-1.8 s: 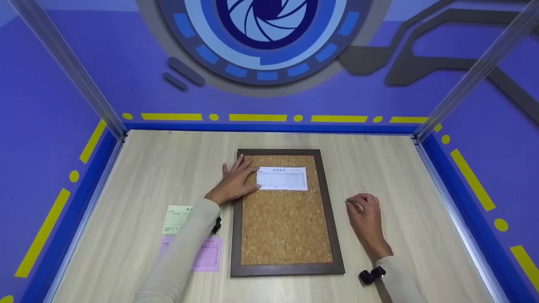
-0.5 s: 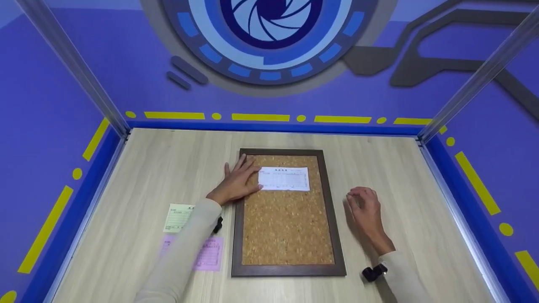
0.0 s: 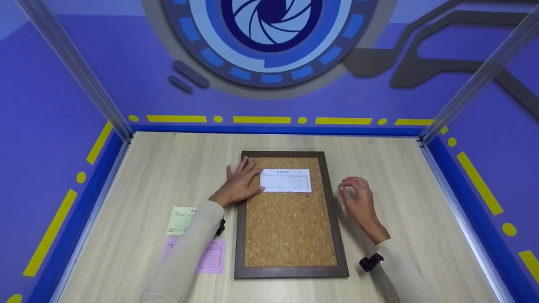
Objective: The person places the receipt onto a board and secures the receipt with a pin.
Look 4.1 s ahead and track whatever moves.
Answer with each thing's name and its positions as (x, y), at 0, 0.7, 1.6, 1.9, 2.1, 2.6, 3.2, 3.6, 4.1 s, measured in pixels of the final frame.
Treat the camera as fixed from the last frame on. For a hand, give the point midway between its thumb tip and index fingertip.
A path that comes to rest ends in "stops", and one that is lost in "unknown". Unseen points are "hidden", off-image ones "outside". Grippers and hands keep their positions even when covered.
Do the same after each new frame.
green push pin: hidden hidden hidden hidden hidden (309, 183) (305, 183) (301, 181) (297, 178)
right hand: (343, 190) (332, 186) (323, 187) (321, 187) (319, 187) (313, 185) (309, 183) (305, 182) (301, 181)

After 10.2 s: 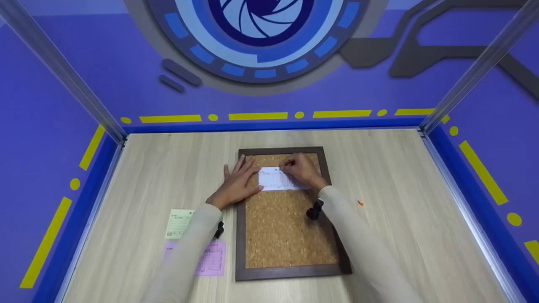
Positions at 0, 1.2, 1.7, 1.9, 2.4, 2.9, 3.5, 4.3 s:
right hand: (284, 170) (285, 171) (289, 169) (293, 171) (310, 176) (316, 184) (319, 195) (326, 199)

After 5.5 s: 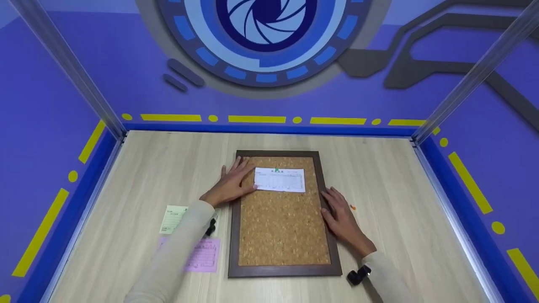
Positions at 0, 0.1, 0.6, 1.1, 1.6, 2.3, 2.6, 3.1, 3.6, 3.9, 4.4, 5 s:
left hand: (259, 178) (257, 179) (248, 183) (241, 186) (228, 191) (205, 202) (195, 208) (186, 223) (184, 234) (183, 241) (173, 240) (171, 243)

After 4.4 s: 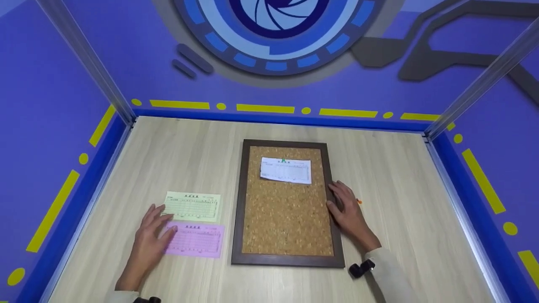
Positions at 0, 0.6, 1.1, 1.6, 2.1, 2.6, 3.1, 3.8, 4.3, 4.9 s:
pink receipt: (192, 239) (192, 239) (193, 236) (195, 235) (198, 233) (196, 232) (194, 228) (192, 218) (191, 208) (202, 200)
left hand: (179, 225) (177, 228) (175, 230) (179, 227) (183, 220) (184, 213) (183, 209) (180, 200) (178, 192) (189, 184)

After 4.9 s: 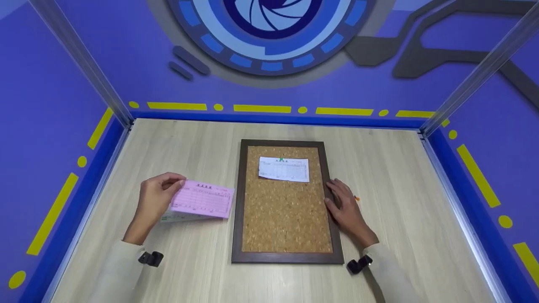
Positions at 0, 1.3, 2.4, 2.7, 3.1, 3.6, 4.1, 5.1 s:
pink receipt: (201, 199) (229, 192) (254, 191) (259, 190) (267, 189) (276, 191) (281, 194) (284, 197)
left hand: (188, 184) (216, 176) (241, 175) (246, 174) (251, 175) (256, 179) (260, 183) (261, 188)
right hand: (328, 194) (312, 200) (283, 206) (285, 208) (294, 207) (305, 206) (310, 208) (313, 209)

